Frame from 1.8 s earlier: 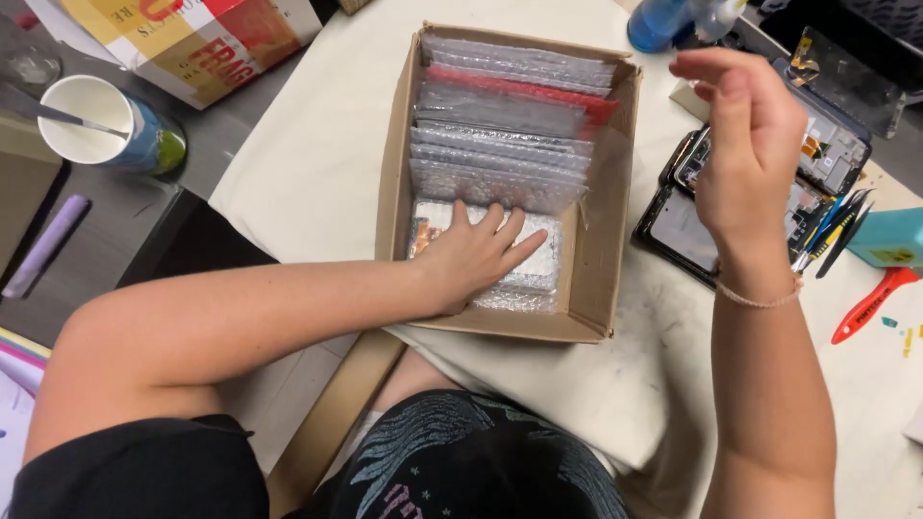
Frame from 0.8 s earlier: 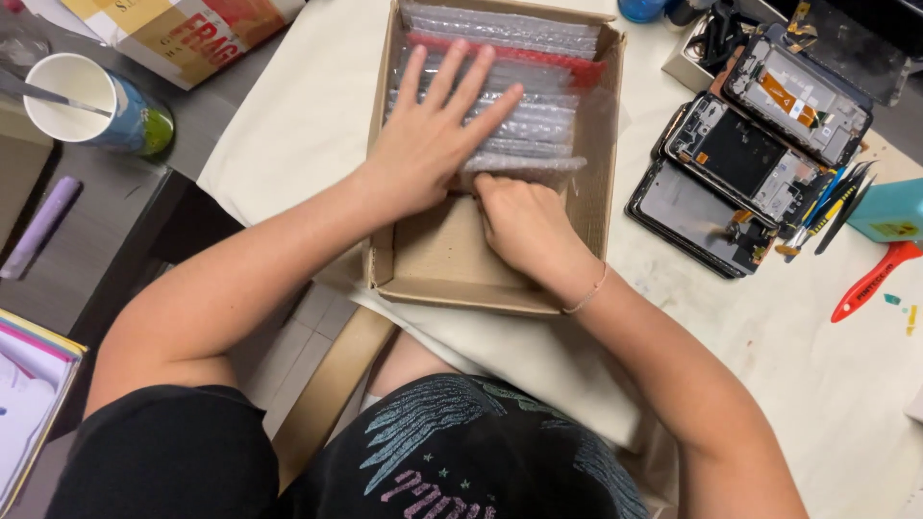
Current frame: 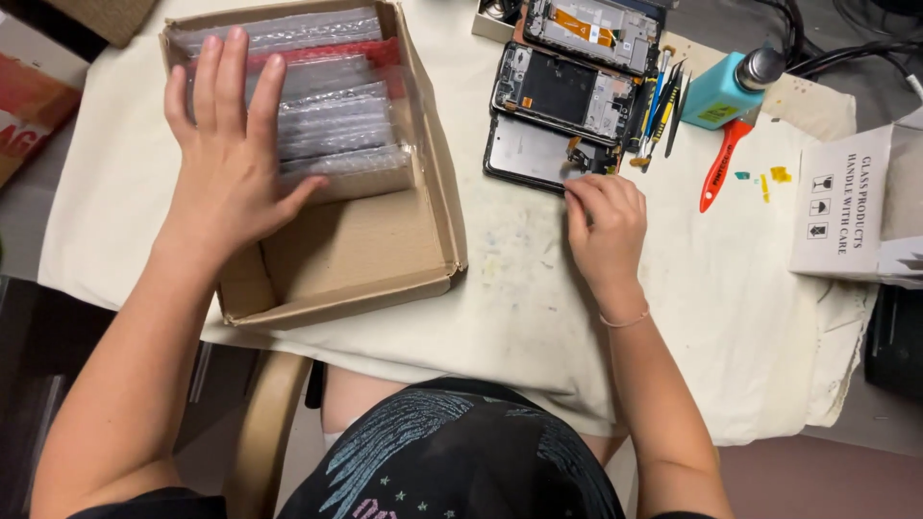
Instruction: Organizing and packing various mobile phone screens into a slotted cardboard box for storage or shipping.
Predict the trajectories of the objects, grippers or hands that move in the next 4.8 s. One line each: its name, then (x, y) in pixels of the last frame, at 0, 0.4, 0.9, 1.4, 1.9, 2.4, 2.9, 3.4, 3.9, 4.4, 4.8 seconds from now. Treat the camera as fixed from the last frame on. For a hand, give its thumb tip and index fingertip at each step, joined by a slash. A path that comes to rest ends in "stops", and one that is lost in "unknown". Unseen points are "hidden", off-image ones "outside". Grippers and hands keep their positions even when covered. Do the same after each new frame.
bubble-wrapped silver-backed screen: (335, 173) (335, 173) (335, 173) (335, 173) (341, 166) (312, 160) (337, 175) (329, 180) stops
black phone screen with silver back and orange flex cable: (545, 156) (545, 158) (670, 129) (633, 64) (458, 126) (325, 173) (472, 89) (579, 274) (579, 274) (579, 274) (561, 302)
clear bubble wrap sleeve: hidden hidden hidden hidden hidden hidden hidden hidden outside (720, 255) (596, 236)
left hand: (323, 180)/(274, 60) (337, 168)/(264, 49) (339, 160)/(300, 78) (295, 165)/(310, 96) (300, 164)/(298, 92) (350, 248)/(340, 222) (357, 243)/(351, 212) (374, 202)/(367, 171) (412, 190)/(418, 168) (718, 299)/(751, 169) (624, 270)/(610, 181)
right hand: (572, 192)/(567, 187) (545, 178)/(546, 164) (693, 162)/(687, 153) (634, 116)/(655, 90) (367, 197)/(326, 182) (352, 161)/(333, 157) (525, 87)/(533, 61) (636, 264)/(659, 234) outside (722, 324)/(767, 319) (555, 267)/(588, 239)

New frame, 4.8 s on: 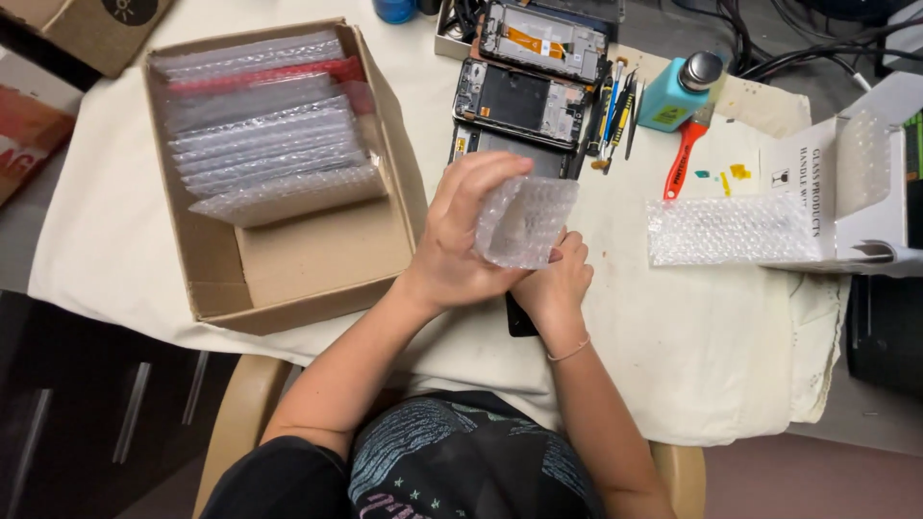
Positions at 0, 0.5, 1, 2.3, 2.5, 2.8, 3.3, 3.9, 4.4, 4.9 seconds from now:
bubble-wrapped silver-backed screen: (291, 195) (291, 195) (291, 195) (291, 195) (291, 195) (291, 195) (305, 240) (260, 178) (235, 157) (265, 163)
black phone screen with silver back and orange flex cable: (525, 303) (661, 248) (695, 222) (575, 250) (555, 255) (559, 278) (516, 281) (293, 221) (279, 192) (334, 249)
clear bubble wrap sleeve: (522, 222) (540, 242) (520, 247) (546, 248) (544, 254) (564, 277) (518, 281) (297, 221) (282, 192) (335, 249)
left hand: (555, 255)/(525, 168) (563, 286)/(553, 173) (573, 286)/(565, 187) (575, 275)/(579, 180) (590, 277)/(545, 177) (406, 255)/(414, 205) (321, 249)/(335, 215) (246, 196)/(225, 173) (253, 193)/(255, 188) (286, 253)/(285, 217)
right hand: (520, 269)/(550, 240) (719, 225)/(675, 191) (688, 223)/(728, 161) (601, 245)/(618, 229) (551, 263)/(559, 237) (628, 283)/(633, 232) (551, 288)/(553, 277) (374, 211)/(356, 212) (297, 167)/(296, 171) (499, 185)/(509, 166)

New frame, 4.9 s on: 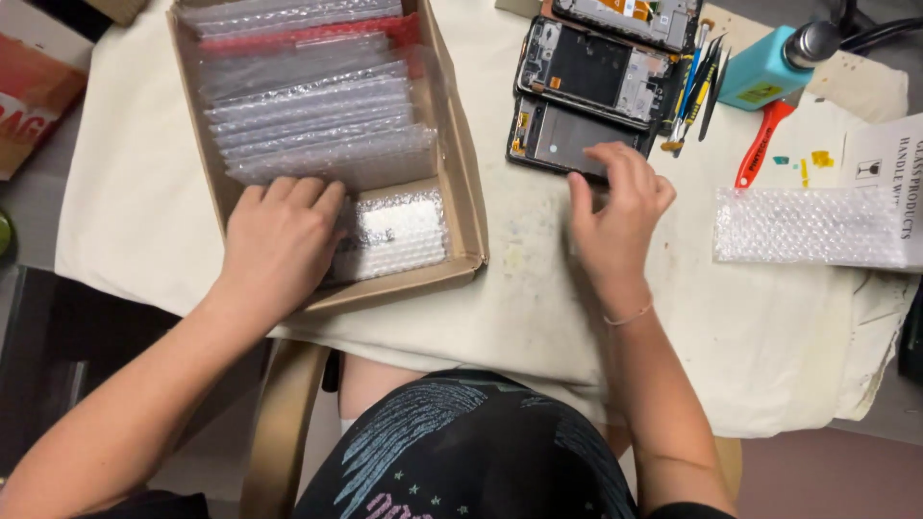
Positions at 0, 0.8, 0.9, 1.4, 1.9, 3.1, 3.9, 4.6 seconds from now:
black phone screen with silver back and orange flex cable: (382, 235) (347, 178) (350, 176) (346, 190) stops
clear bubble wrap sleeve: (382, 235) (347, 178) (350, 176) (346, 190) stops
clear bubble wrap sleeve: (800, 226) (800, 226) (800, 226) (800, 226) (800, 226) (692, 256) (667, 226) (623, 204)
black phone screen with grey back and white dot: (577, 140) (577, 146) (577, 143) (630, 135) (626, 240) outside (887, 352) (794, 371)
left hand: (332, 239)/(331, 200) (319, 170)/(326, 153) (362, 198)/(341, 117) (371, 221)/(351, 89) (633, 253)/(649, 226) (696, 288)/(715, 235) (763, 280)/(761, 192) (699, 188)/(666, 189)
right hand: (571, 173)/(587, 153) (601, 181)/(608, 163) (613, 176)/(615, 159) (661, 171)/(658, 163) (639, 265)/(658, 256) outside outside (848, 420)/(864, 423)

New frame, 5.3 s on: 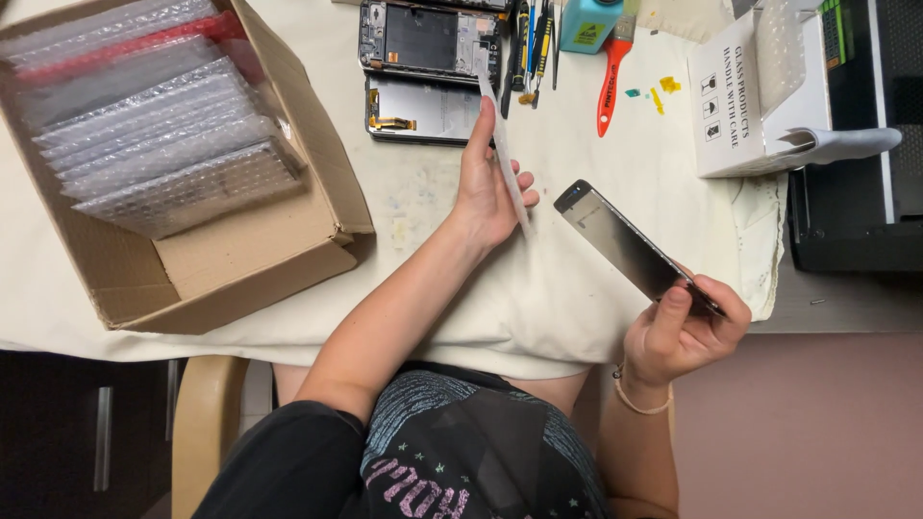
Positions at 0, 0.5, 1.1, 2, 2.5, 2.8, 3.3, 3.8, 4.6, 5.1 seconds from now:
clear bubble wrap sleeve: (503, 151) (505, 150) (505, 146) (522, 218) (458, 232) (228, 202) (201, 179) (206, 198) stops
black phone screen with grey back and white dot: (632, 248) (607, 251) (562, 238) (533, 223) (472, 232) (230, 202) (202, 179) (206, 198) stops
phone screen with shiny back and gold flex cable: (425, 111) (425, 111) (425, 111) (425, 111) (425, 111) (425, 111) (425, 111) (425, 111) (501, 214) (515, 255)
left hand: (487, 101)/(505, 146) (500, 108)/(499, 139) (511, 118)/(469, 131) (471, 159)/(528, 182) (355, 239)/(370, 220) (146, 227)/(150, 231) (134, 188)/(113, 116) (201, 196)/(85, 84) (468, 214)/(470, 202) (485, 226)/(432, 166)
right hand: (684, 286)/(699, 285) (665, 293)/(684, 295) (597, 278)/(609, 279) (561, 242)/(550, 263) (496, 204)/(548, 220) (442, 206)/(486, 166) (409, 197)/(413, 171) (446, 130)/(442, 103) (537, 251)/(548, 201) (788, 72)/(789, 61)

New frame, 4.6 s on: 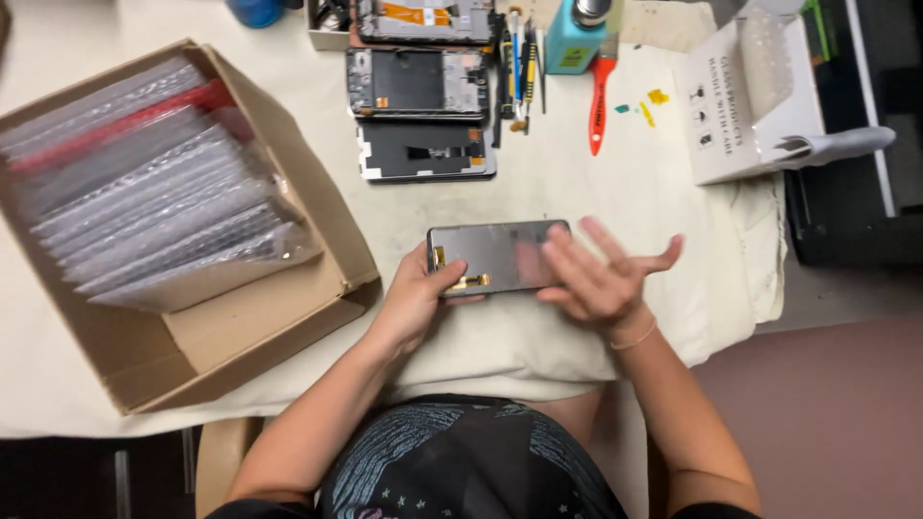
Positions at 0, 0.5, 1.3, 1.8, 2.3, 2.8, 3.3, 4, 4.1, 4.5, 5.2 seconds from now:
phone screen with shiny back and gold flex cable: (498, 258) (516, 306) (516, 306) (515, 272) (523, 265) (646, 266) (639, 280) (497, 292) (489, 287) (565, 267) (375, 295)
clear bubble wrap sleeve: (764, 65) (764, 65) (487, 258) (462, 323) (445, 345) (464, 281) (459, 270) (479, 283) (482, 278) (570, 259) (385, 289)
left hand: (465, 259)/(465, 245) (483, 273)/(424, 217) (468, 301)/(506, 232) (469, 380)/(493, 296) (478, 407)/(473, 290) (516, 329)/(492, 220) (501, 323)/(500, 201) (512, 331)/(535, 222) (511, 328)/(545, 233) (470, 269)/(464, 210) (309, 370)/(277, 319)
right hand: (538, 295)/(544, 244) (767, 91)/(766, 81) (550, 337)/(579, 314) (540, 303)/(577, 254) (566, 260)/(588, 238) (700, 269)/(721, 240) (705, 267)/(725, 232) (577, 289)/(573, 269) (544, 301)/(546, 270) (646, 281)/(681, 267) (441, 258)/(482, 282)

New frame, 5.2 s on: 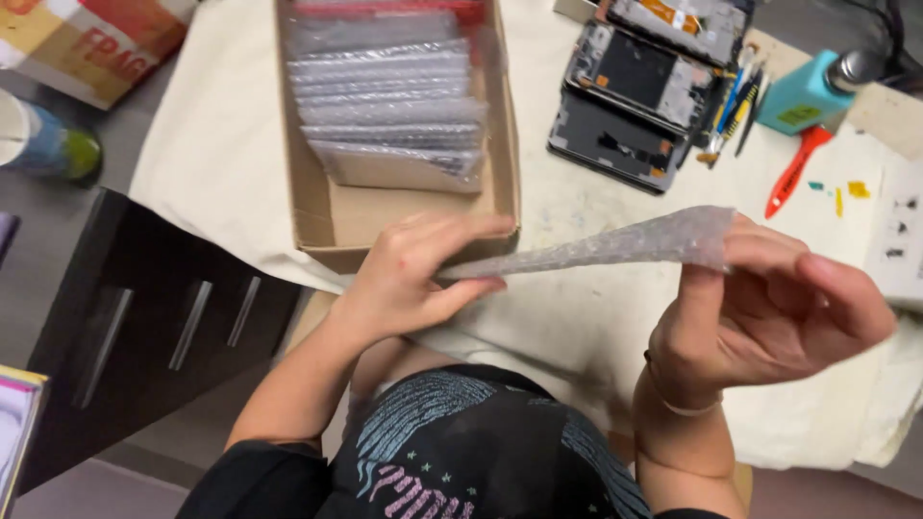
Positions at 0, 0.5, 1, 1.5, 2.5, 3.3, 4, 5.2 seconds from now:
phone screen with shiny back and gold flex cable: (584, 248) (401, 182) (400, 156) (402, 171) stops
clear bubble wrap sleeve: (584, 248) (401, 182) (400, 156) (402, 171) stops
clear bubble wrap sleeve: outside outside outside outside outside (590, 301) (647, 267) (626, 246)
black display panel with grey backing plate: (616, 144) (616, 144) (616, 144) (616, 144) (616, 144) (616, 144) (918, 330) (853, 318)
left hand: (504, 284)/(508, 227) (310, 177)/(318, 183) (304, 158)/(320, 126) (381, 186)/(377, 84) (546, 209)/(465, 71) (594, 403)/(619, 237) (693, 311)/(740, 226) (666, 308)/(725, 208)
right hand: (718, 237)/(807, 272) (464, 185)/(459, 180) (466, 146)/(454, 127) (732, 217)/(773, 189) outside (628, 183)/(646, 151) outside (895, 330)/outside

